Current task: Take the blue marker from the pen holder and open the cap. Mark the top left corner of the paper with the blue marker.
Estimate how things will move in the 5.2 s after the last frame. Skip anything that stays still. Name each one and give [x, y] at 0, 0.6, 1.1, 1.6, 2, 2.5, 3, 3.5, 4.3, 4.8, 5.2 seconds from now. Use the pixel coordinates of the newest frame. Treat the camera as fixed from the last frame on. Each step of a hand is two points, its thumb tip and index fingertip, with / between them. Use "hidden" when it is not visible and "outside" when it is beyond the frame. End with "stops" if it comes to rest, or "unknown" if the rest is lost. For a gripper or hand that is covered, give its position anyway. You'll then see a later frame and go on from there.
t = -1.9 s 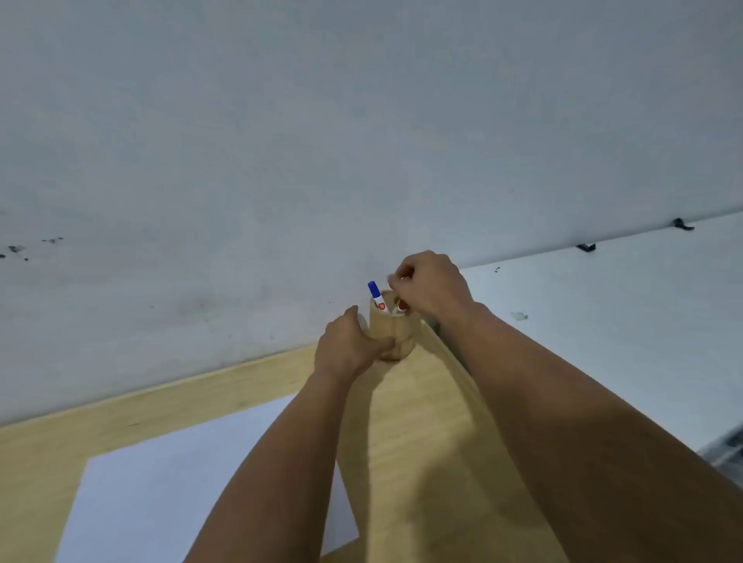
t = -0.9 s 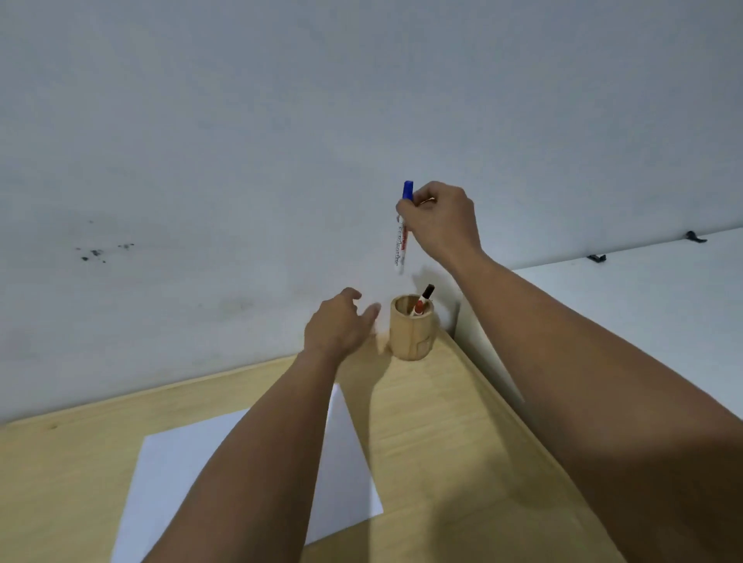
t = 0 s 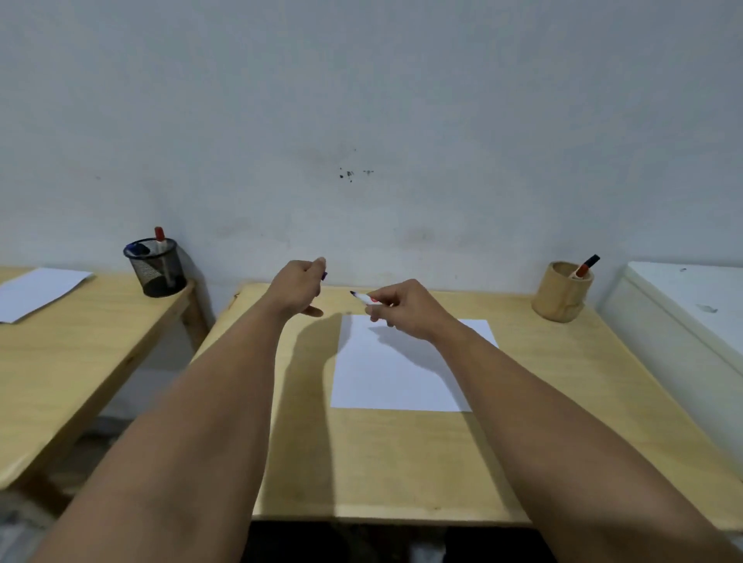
blue marker with white barrel: [371, 302] [441, 280] [409, 342] [415, 337] [413, 341] [391, 296] [387, 302] [382, 302] stops
blue marker cap: [324, 275] [329, 297] [333, 313] stops
left hand: [322, 261]/[323, 289] [338, 309]/[324, 309] [345, 327]/[330, 320] [367, 383]/[353, 324] [362, 392]/[340, 330] stops
right hand: [375, 310]/[369, 310] [419, 288]/[420, 277] [393, 345]/[404, 321] [397, 337]/[408, 311] [396, 346]/[405, 321] [373, 287]/[368, 292] [363, 300]/[369, 312] [361, 308]/[365, 316] [359, 306]/[362, 317] stops

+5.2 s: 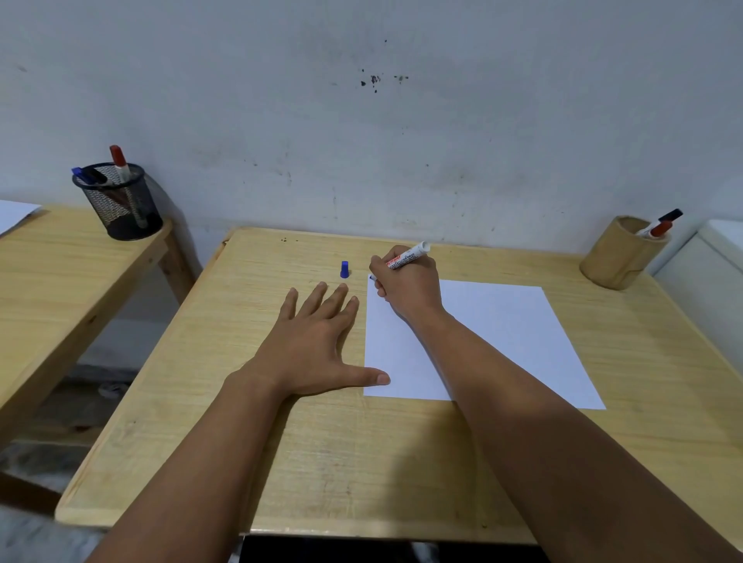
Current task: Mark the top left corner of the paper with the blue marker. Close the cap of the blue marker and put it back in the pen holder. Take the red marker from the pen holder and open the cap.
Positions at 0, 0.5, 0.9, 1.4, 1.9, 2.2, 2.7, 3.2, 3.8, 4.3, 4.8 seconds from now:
blue marker with white barrel: [402, 259] [410, 250] [431, 226] [427, 246] [479, 248] [551, 251] [672, 185] [634, 221] stops
blue marker cap: [345, 269] [345, 269] [339, 259] [406, 219] [471, 227] [553, 225] [695, 141] [647, 203] stops
red marker with white barrel: [648, 236] [648, 236] [648, 236] [648, 236] [648, 236] [648, 236] [648, 236] [662, 215] [686, 179] [453, 271] [425, 264]
red marker cap: [661, 229] [661, 229] [661, 229] [661, 229] [661, 229] [661, 229] [661, 229] [665, 227] outside [419, 225] [376, 254]
left hand: [385, 374]/[357, 293] [350, 271]/[335, 240] [343, 264]/[348, 258] [397, 209]/[401, 210] [462, 215]/[466, 217] [552, 226]/[553, 210] [657, 261]/[609, 206] [651, 257]/[631, 226] [606, 176]/[607, 176] [429, 184]/[406, 239] [351, 226]/[321, 251]
right hand: [375, 263]/[379, 277] [370, 247]/[390, 263] [405, 225]/[404, 218] [429, 252]/[428, 238] [477, 247]/[482, 234] [550, 252]/[556, 231] [683, 167]/[688, 156] [649, 222]/[647, 232] [724, 110]/[703, 140] [425, 246]/[414, 241] [414, 239]/[417, 236]

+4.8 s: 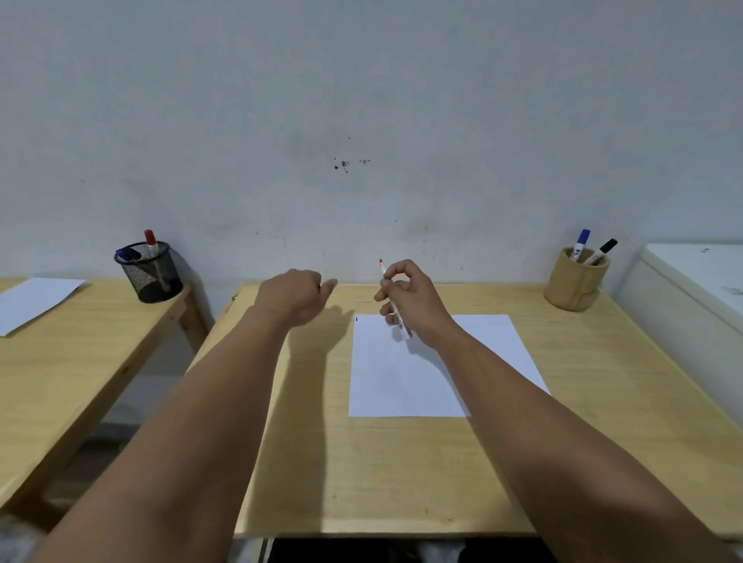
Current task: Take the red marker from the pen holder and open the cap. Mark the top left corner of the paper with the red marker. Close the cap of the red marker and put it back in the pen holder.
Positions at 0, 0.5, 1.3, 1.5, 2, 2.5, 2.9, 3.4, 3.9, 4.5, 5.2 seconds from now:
red marker with white barrel: [395, 302] [409, 271] [408, 311] [406, 310] [387, 299] [386, 302] [383, 302] [383, 302] [388, 301] [397, 285] [437, 290]
red marker cap: [354, 297] [335, 316] [334, 319] [334, 319] [334, 319] [334, 319] [334, 319] [334, 319] [334, 319] [368, 300] [419, 270]
left hand: [333, 276]/[310, 299] [352, 312]/[326, 314] [361, 386]/[336, 336] [365, 396]/[339, 336] [365, 404]/[335, 335] [361, 407]/[333, 334] [362, 408]/[333, 335] [360, 409]/[333, 335] [361, 391]/[333, 334] [338, 305]/[338, 301] [417, 258]/[418, 267]
right hand: [385, 283]/[386, 280] [395, 276]/[395, 285] [382, 293]/[381, 315] [377, 293]/[379, 316] [362, 296]/[369, 313] [364, 305]/[368, 318] [361, 308]/[365, 321] [360, 307]/[363, 320] [358, 298]/[368, 313] [394, 289]/[384, 270] [430, 293]/[429, 278]

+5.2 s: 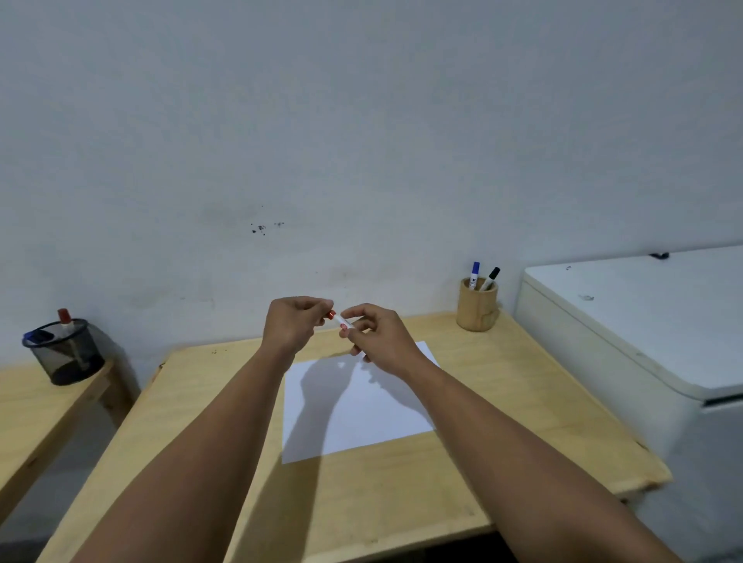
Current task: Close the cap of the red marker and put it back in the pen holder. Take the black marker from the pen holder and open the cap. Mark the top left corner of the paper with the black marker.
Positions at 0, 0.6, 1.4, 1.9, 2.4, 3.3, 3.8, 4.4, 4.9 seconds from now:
red marker with white barrel: [349, 329] [474, 282] [484, 283] stops
red marker cap: [331, 313] [472, 250] [487, 270] stops
black marker with white barrel: [486, 284] [488, 283] [491, 282] [486, 248] [316, 331] [348, 301] [323, 335] [314, 342] [313, 343]
black marker cap: [495, 273] [495, 272] [496, 272] [483, 201] [298, 323] [257, 361] stops
left hand: [329, 303]/[332, 311] [457, 294]/[440, 283] [485, 312]/[471, 291] [458, 273]/[435, 267] [294, 297]/[287, 329] [270, 354]/[248, 361] [288, 417]/[271, 377] [290, 444]/[270, 383] [291, 445]/[270, 383]
right hand: [345, 332]/[342, 320] [466, 269]/[471, 262] [485, 274]/[491, 280] [482, 211]/[480, 213] [306, 327]/[304, 337] [333, 314]/[329, 311] [301, 327]/[305, 346] [297, 352]/[303, 360] [295, 354]/[303, 366]

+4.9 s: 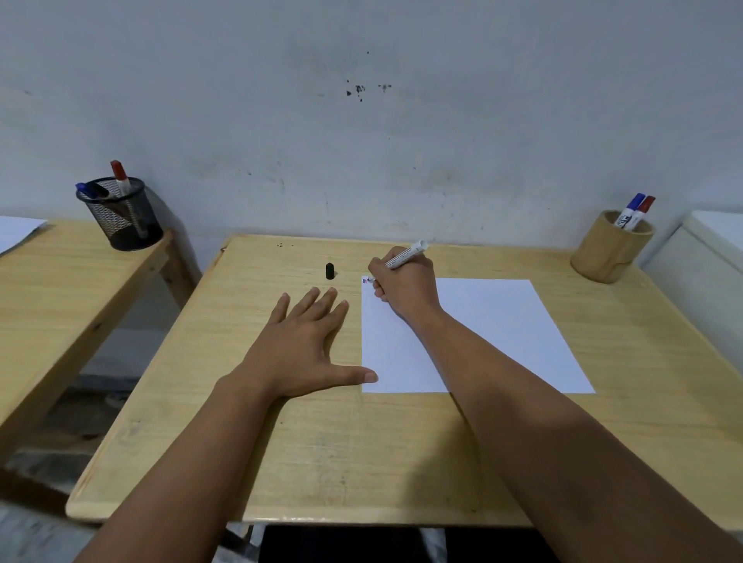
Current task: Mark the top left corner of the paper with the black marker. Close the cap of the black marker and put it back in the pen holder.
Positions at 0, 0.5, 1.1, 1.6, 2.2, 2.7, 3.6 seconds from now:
black marker with white barrel: [402, 258] [399, 259] [406, 245] [450, 228] [481, 247] [530, 251] [667, 196]
black marker cap: [330, 272] [330, 272] [330, 272] [358, 242] [456, 217] [514, 226] [692, 160]
left hand: [374, 374]/[347, 295] [373, 372]/[347, 295] [333, 271]/[331, 246] [353, 236]/[359, 232] [450, 203]/[455, 202] [513, 212]/[516, 215] [648, 254]/[598, 203]
right hand: [376, 267]/[384, 282] [373, 267]/[383, 282] [366, 237]/[385, 258] [442, 226]/[423, 219] [479, 243]/[472, 228] [525, 248]/[527, 232] [676, 181]/[683, 175]

